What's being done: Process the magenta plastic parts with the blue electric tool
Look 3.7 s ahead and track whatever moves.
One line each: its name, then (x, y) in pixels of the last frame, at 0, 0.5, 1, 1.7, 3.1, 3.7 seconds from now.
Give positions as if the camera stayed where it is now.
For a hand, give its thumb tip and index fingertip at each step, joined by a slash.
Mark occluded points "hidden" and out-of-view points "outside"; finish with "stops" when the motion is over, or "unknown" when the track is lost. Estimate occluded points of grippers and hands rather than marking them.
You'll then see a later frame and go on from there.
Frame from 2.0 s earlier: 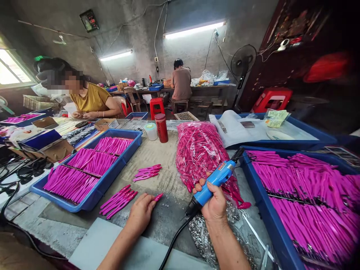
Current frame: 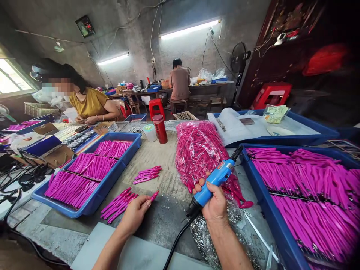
magenta plastic part with dark pink tip: (153, 198) (153, 198) (154, 201) (158, 203) (152, 198) (151, 200)
left hand: (152, 200)/(151, 207) (154, 200)/(151, 209) (153, 203)/(154, 207) (155, 206)/(155, 215) (151, 201)/(151, 204) (154, 201)/(149, 209)

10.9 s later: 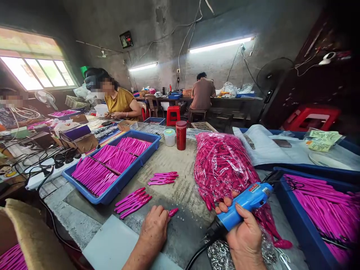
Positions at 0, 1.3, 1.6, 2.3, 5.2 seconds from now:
magenta plastic part with dark pink tip: (171, 214) (167, 204) (165, 208) (163, 218) hidden
left hand: (167, 215)/(166, 222) (171, 206)/(168, 206) (169, 205)/(169, 206) (171, 207)/(170, 212) unknown

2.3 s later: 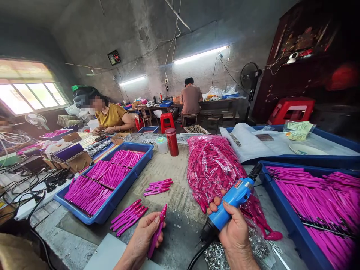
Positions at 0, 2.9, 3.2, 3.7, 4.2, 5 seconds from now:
magenta plastic part with dark pink tip: (159, 229) hidden hidden hidden (160, 224) (162, 222)

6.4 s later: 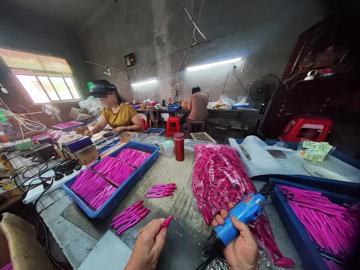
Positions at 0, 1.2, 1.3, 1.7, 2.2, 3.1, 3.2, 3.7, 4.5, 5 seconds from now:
left hand: (165, 228)/(166, 236) (168, 230)/(170, 236) (168, 230)/(170, 236) (169, 231)/(171, 236) (169, 228)/(171, 233) (168, 229)/(171, 234) (167, 230)/(171, 234) (166, 230)/(169, 235) (166, 228)/(168, 235) (159, 230)/(164, 228)

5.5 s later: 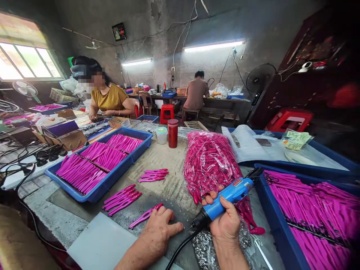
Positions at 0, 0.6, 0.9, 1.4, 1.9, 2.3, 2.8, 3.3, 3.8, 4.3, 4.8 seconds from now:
magenta plastic part with dark pink tip: (145, 216) (145, 216) (145, 216) (145, 216) (157, 208) (153, 210) (154, 209) (160, 209) (169, 211) (171, 210) (172, 207)
left hand: (174, 229)/(181, 230) (172, 217)/(178, 216) (153, 206)/(162, 209) (163, 217)/(169, 217) (150, 217)/(160, 217) (151, 213)/(153, 213) (151, 212)/(152, 215) (155, 211)/(156, 216) (163, 214)/(164, 219) (163, 214)/(163, 221) (161, 210)/(162, 215)

